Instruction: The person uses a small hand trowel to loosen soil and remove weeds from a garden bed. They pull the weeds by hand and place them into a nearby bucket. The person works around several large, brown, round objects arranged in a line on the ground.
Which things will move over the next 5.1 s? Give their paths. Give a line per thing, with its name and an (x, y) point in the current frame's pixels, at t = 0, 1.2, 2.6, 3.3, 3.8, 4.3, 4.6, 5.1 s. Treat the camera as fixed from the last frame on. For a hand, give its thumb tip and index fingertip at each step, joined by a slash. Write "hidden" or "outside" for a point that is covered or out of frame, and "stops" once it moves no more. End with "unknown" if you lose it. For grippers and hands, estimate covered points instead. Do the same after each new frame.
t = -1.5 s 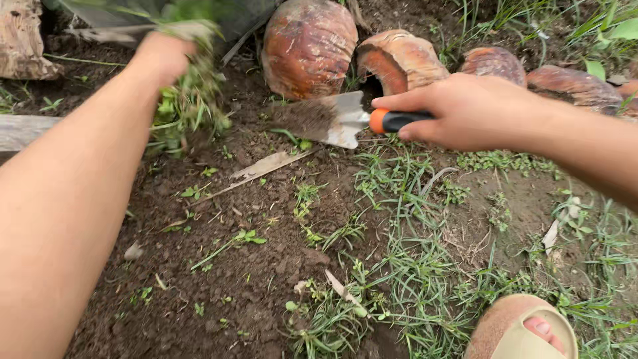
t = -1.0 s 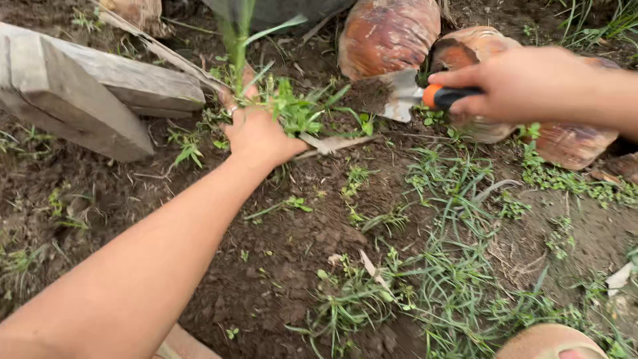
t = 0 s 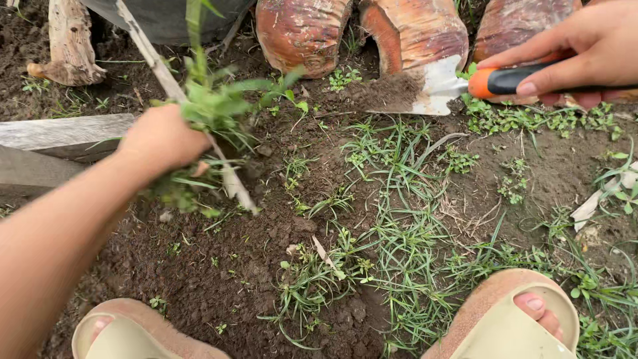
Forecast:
hand trowel with orange and black handle: (469, 86) (438, 107) (447, 126) (405, 121) (456, 124) (455, 124) (442, 122) (439, 121)
bunch of leafy weeds with dry stalks: (204, 130) (175, 178) (188, 229) stops
left hand: (213, 140)/(208, 134) (154, 106)/(152, 104) (253, 116)/(249, 111) (272, 95)/(262, 92) (277, 81)/(277, 83) (221, 71)/(219, 67) (290, 94)/(283, 84) (290, 86)/(282, 76)
right hand: (523, 99)/(491, 73) (485, 119)/(459, 94) (488, 142)/(461, 112) (420, 130)/(409, 120) (487, 137)/(469, 114) (484, 138)/(465, 113) (476, 137)/(454, 110) (473, 139)/(454, 112)

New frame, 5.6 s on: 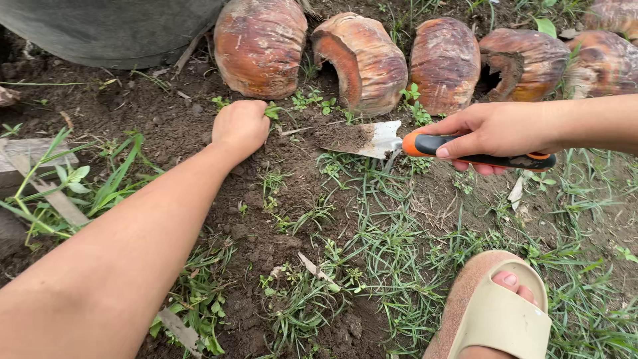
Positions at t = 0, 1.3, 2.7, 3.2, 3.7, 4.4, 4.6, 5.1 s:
hand trowel with orange and black handle: (409, 144) (561, 150) (455, 175) (432, 182) (522, 138) (438, 156) (513, 118) (471, 153)
clump of thin grass weeds: (364, 175) (364, 175) (369, 146) (373, 145) (324, 126) (368, 139) (314, 127) (350, 153)
left hand: (262, 113)/(264, 114) (309, 127)/(290, 127) (360, 174)/(343, 150) (372, 175)/(357, 161) (310, 136)/(306, 128) (353, 143)/(350, 137) (317, 117)/(318, 121) (332, 161)/(330, 154)
right hand: (438, 158)/(413, 135) (518, 165)/(494, 146) (494, 186)/(478, 167) (456, 192)/(438, 175) (499, 154)/(480, 143) (472, 166)/(450, 143) (515, 142)/(489, 120) (473, 167)/(452, 146)

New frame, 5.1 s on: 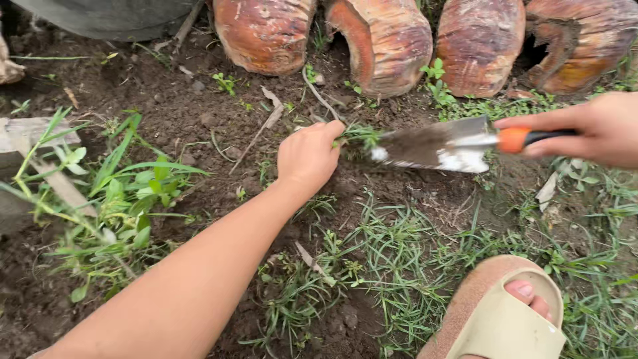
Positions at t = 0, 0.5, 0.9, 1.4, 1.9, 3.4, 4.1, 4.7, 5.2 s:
hand trowel with orange and black handle: (496, 141) (489, 89) (441, 141) (522, 130) (493, 187) (446, 114) (424, 122) (408, 17) outside
clump of thin grass weeds: (354, 138) (344, 124) (341, 114) (326, 206) (359, 232) (278, 222) (213, 268) (241, 192) (241, 192)
left hand: (338, 143)/(337, 135) (332, 133)/(334, 124) (342, 118)/(342, 120) (315, 207)/(319, 198) (368, 255)/(343, 214) (257, 220)/(268, 198) (209, 251)/(222, 231) (293, 32)/(294, 7) (283, 80)/(275, 65)
right hand: (498, 157)/(476, 131) (487, 121)/(469, 95) (477, 152)/(455, 123) (511, 140)/(484, 119) (530, 204)/(495, 176) (479, 115)/(454, 92) (478, 133)/(458, 114) (461, 48)/(438, 39) (376, 31)/(336, 31)

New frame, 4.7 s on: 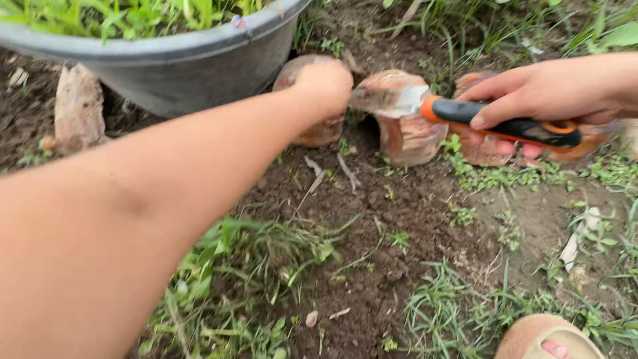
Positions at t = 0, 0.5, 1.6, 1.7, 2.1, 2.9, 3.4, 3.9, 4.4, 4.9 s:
hand trowel with orange and black handle: (431, 108) (378, 98) hidden hidden hidden outside outside outside outside outside
tuft of long grass with roots: hidden hidden (587, 48) (587, 48) (587, 48) (587, 48) (563, 58) (576, 51) (581, 49) (566, 56)
left hand: (333, 114)/(333, 96) (327, 153)/(319, 140) unknown
right hand: (478, 132)/(456, 123) (411, 121)/(375, 118) unknown

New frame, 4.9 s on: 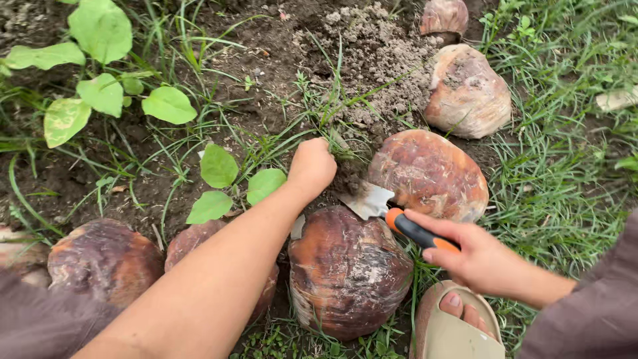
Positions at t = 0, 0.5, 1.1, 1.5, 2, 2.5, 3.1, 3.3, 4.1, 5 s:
hand trowel with orange and black handle: (391, 216) (442, 194) (462, 169) (400, 147) (400, 173) (441, 156) (426, 148) (424, 156) (402, 166) (351, 184)
tuft of long grass with roots: (321, 130) (332, 128) (332, 135) (345, 110) (362, 118) (359, 50) (325, 88) (326, 90) (276, 133) (271, 128)
left hand: (327, 154)/(326, 152) (323, 154)/(311, 154) (334, 154)/(329, 154) (332, 125)/(333, 119) (339, 130)/(349, 124) (345, 53)/(349, 50) (319, 96)/(309, 92) (312, 86)/(316, 89) (276, 162)/(252, 144) (257, 154)/(261, 147)
right hand: (423, 258)/(403, 211) (489, 248)/(453, 192) (511, 225)/(495, 178) (452, 181)/(432, 150) (436, 216)/(424, 164) (482, 207)/(465, 154) (466, 195)/(450, 143) (466, 201)/(453, 147) (454, 180)/(428, 156) (394, 216)/(362, 177)

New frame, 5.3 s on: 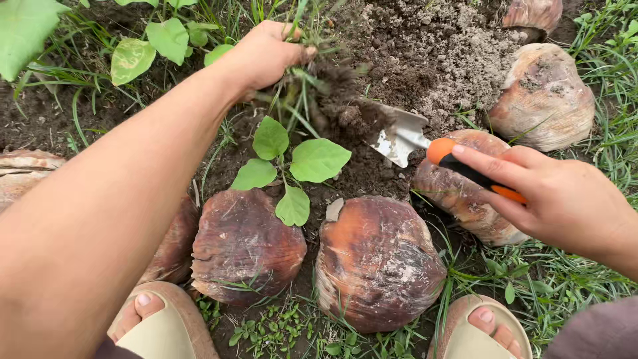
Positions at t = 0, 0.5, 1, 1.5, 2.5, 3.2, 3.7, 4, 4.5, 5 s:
hand trowel with orange and black handle: (435, 150) (438, 158) (379, 156) (487, 114) (421, 132) (372, 94) (343, 119) (357, 78) (314, 119) (350, 65)
tuft of long grass with roots: (304, 70) (289, 115) (284, 94) (245, 104) (274, 165) (202, 131) (225, 110) (185, 138) (244, 127) (162, 160)
left hand: (312, 66)/(312, 63) (283, 147)/(269, 134) (279, 127)/(276, 122) (226, 128)/(243, 117) (274, 165)/(271, 156) (212, 153)/(205, 134) (234, 122)/(231, 116) (190, 119)/(192, 116) (221, 140)/(223, 132) (146, 175)/(171, 141)
right hand: (484, 201)/(459, 154) (504, 196)/(475, 152) (422, 184)/(390, 143) (558, 142)/(506, 104) (495, 151)/(455, 120) (428, 92)/(394, 75) (398, 130)/(358, 107) (404, 94)/(360, 71) (353, 126)/(319, 105) (374, 76)/(337, 58)

